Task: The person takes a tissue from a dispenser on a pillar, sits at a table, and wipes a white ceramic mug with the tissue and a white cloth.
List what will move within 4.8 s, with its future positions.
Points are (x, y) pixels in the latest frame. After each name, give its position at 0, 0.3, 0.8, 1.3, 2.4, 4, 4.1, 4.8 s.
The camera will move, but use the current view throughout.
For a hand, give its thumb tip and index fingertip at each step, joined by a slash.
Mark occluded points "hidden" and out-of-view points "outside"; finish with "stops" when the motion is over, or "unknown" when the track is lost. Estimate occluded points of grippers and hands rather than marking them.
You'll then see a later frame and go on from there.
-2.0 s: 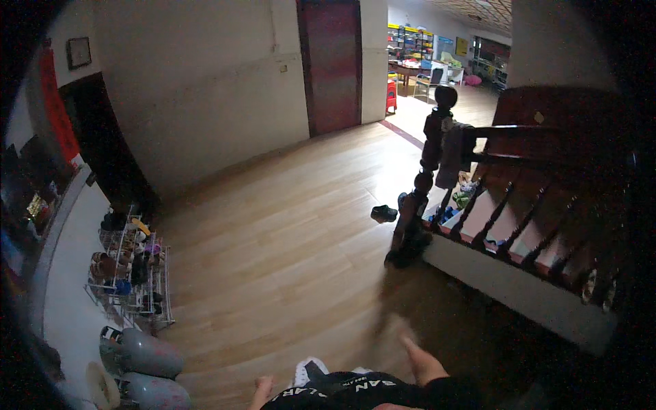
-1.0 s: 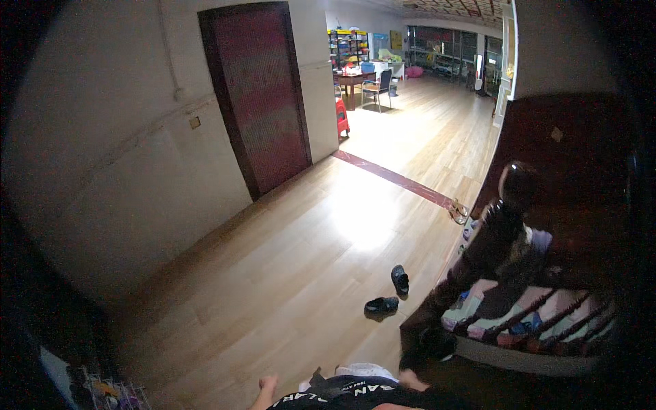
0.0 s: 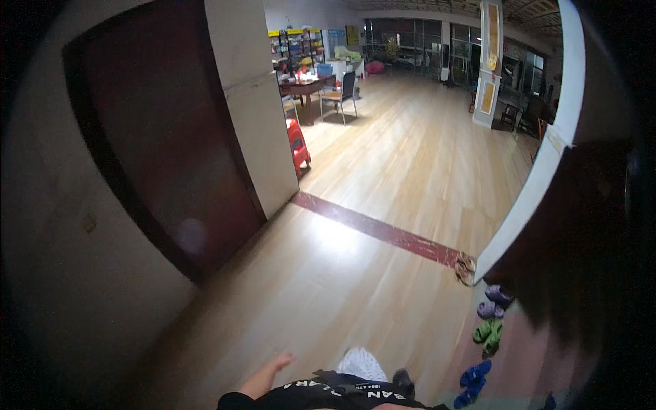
left hand: (295, 357)/(289, 356) (295, 344)/(289, 347) (335, 258)/(333, 262) (341, 222)/(337, 228) (346, 147)/(344, 151) (421, 82)/(420, 83) (423, 82)/(423, 83) (454, 84)/(453, 85)
right hand: (410, 398)/(409, 401) (401, 288)/(401, 292) (412, 277)/(412, 282) (410, 206)/(411, 210) (381, 149)/(382, 152) (440, 88)/(440, 88) (444, 92)/(444, 92) (470, 126)/(470, 127)

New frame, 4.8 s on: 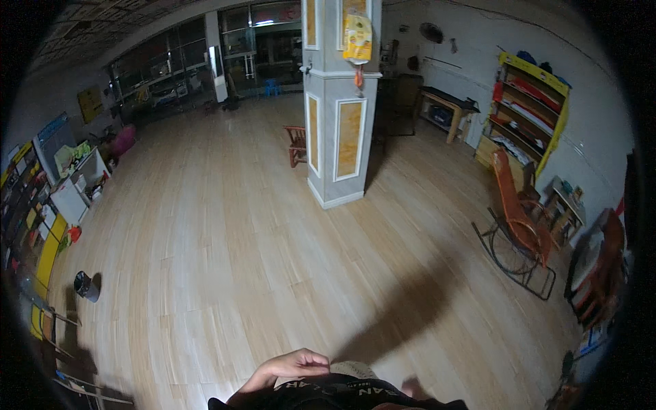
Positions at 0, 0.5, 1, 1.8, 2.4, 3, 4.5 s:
white paper tissue: hidden hidden (362, 62) (364, 98) (330, 165) (310, 232) outside
left hand: (327, 371)/(323, 376) (332, 226)/(335, 231) (325, 171)/(328, 173) (346, 147)/(348, 149) (332, 152)/(332, 156) (310, 243)/(303, 249) outside
right hand: (408, 370)/(411, 374) (358, 191)/(357, 194) (363, 89)/(361, 91) (372, 92)/(367, 93) (325, 160)/(324, 161) (302, 242)/(301, 247) outside

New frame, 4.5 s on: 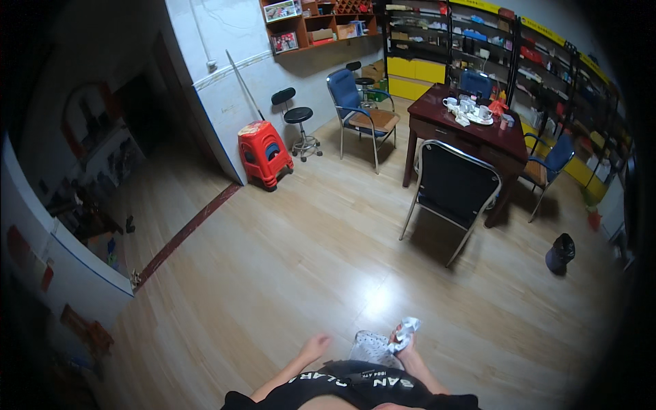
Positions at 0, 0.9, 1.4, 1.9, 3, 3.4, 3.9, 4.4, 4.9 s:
white paper tissue: (404, 333) (379, 169) (388, 127) (410, 111) (441, 100) (418, 96) (400, 97) (406, 95) (405, 92)
empty white ceramic mug: (450, 104) (450, 104) (450, 104) (450, 104) (454, 107) (432, 101) (404, 98) (402, 108) (409, 101)
left hand: (330, 342)/(330, 340) (325, 183)/(327, 186) (351, 156)/(350, 159) (368, 142)/(369, 145) (405, 120)/(404, 122) (409, 112)/(409, 116) (408, 107)/(404, 112) (407, 108)/(406, 115) (411, 101)/(415, 107)
right hand: (402, 321)/(401, 327) (382, 177)/(388, 179) (392, 133)/(395, 135) (414, 122)/(417, 124) (443, 109)/(446, 112) (421, 103)/(423, 108) (400, 102)/(402, 103) (401, 107)/(405, 105) (405, 97)/(410, 101)

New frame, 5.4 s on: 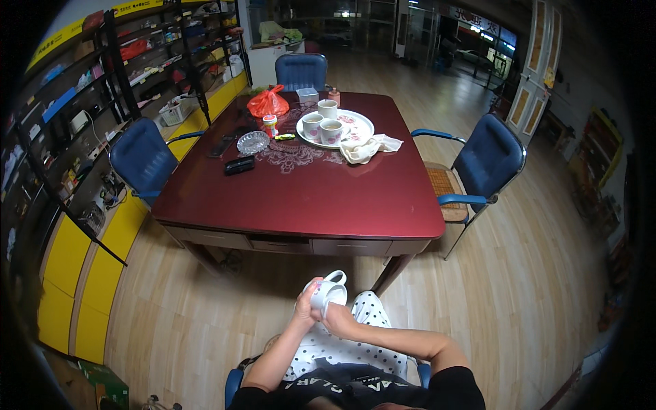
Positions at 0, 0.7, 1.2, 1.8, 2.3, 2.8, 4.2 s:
white paper tissue: (335, 297) (325, 302) (333, 298) (332, 300) (335, 320) (324, 312) (352, 293)
empty white ceramic mug: (327, 294) (319, 302) (324, 308) (329, 297) (328, 308) (324, 297) (334, 300)
left hand: (314, 285)/(321, 280) (306, 286)/(315, 287) (318, 298)/(319, 291) (322, 298)/(323, 288) (319, 293)/(334, 299) (310, 285)/(320, 285) (315, 286)/(330, 284)
right hand: (319, 313)/(319, 306) (315, 319)/(311, 309) (330, 292)/(322, 297) (333, 296)/(324, 298) (343, 319)/(331, 309) (319, 312)/(316, 295) (363, 303)/(361, 290)

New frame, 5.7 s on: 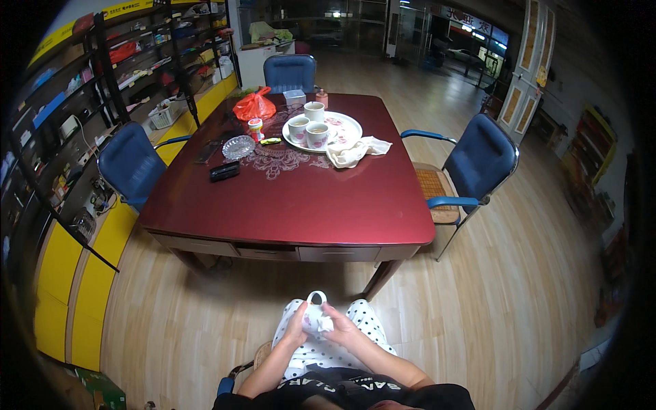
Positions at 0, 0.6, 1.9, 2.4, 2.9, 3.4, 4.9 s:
white paper tissue: (324, 324) (328, 335) (322, 332) (315, 298) (288, 236) (301, 201) (297, 200)
empty white ceramic mug: (316, 318) (322, 326) (320, 316) (312, 290) (292, 212) (294, 187) (295, 185)
thin white cloth: (357, 152) (357, 152) (357, 152) (357, 152) (357, 152) (357, 152) (312, 117)
left hand: (305, 304)/(314, 305) (317, 311)/(326, 313) (305, 303)/(315, 305) (287, 280)/(312, 278) (261, 221)/(275, 215) (284, 202)/(280, 194) (282, 98)/(283, 106)
right hand: (323, 306)/(313, 307) (329, 348)/(320, 333) (315, 328)/(307, 315) (327, 314)/(318, 306) (305, 244)/(294, 237) (311, 191)/(303, 180) (380, 86)/(381, 88)

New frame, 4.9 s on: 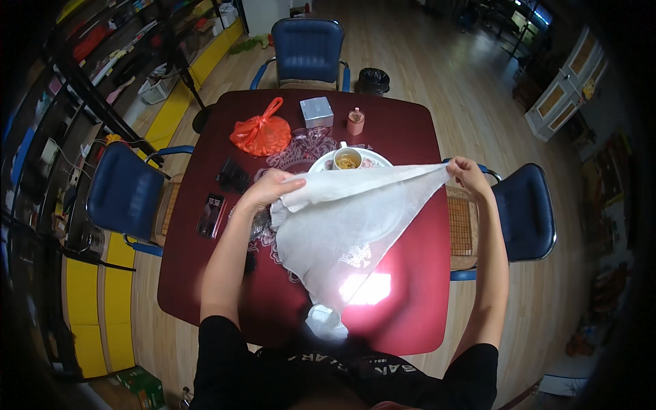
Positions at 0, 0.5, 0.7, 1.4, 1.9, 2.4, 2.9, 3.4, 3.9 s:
thin white cloth: (348, 220) (354, 189) (359, 198) (358, 202) (342, 209) stops
round floral tray with three mugs of tea: (352, 179) (352, 179) (352, 179) (360, 199) (363, 204) stops
small silver box: (317, 113) (317, 113) (317, 113) (317, 113) (317, 113) (316, 111) (325, 89) (369, 205) (401, 304)
left hand: (304, 184)/(305, 188) (313, 133)/(316, 138) (321, 150)/(308, 142) (315, 189)/(315, 192) (302, 238)/(300, 237) (298, 277)/(297, 279) (297, 272)/(296, 274) (287, 258)/(291, 259) (350, 335)/(353, 284)
right hand: (448, 164)/(449, 169) (431, 143)/(428, 146) (422, 155)/(428, 153) (408, 199)/(410, 192) (382, 148)/(390, 139) (305, 123)/(324, 104) (339, 94)/(336, 95) (416, 206)/(368, 195) (436, 302)/(402, 283)

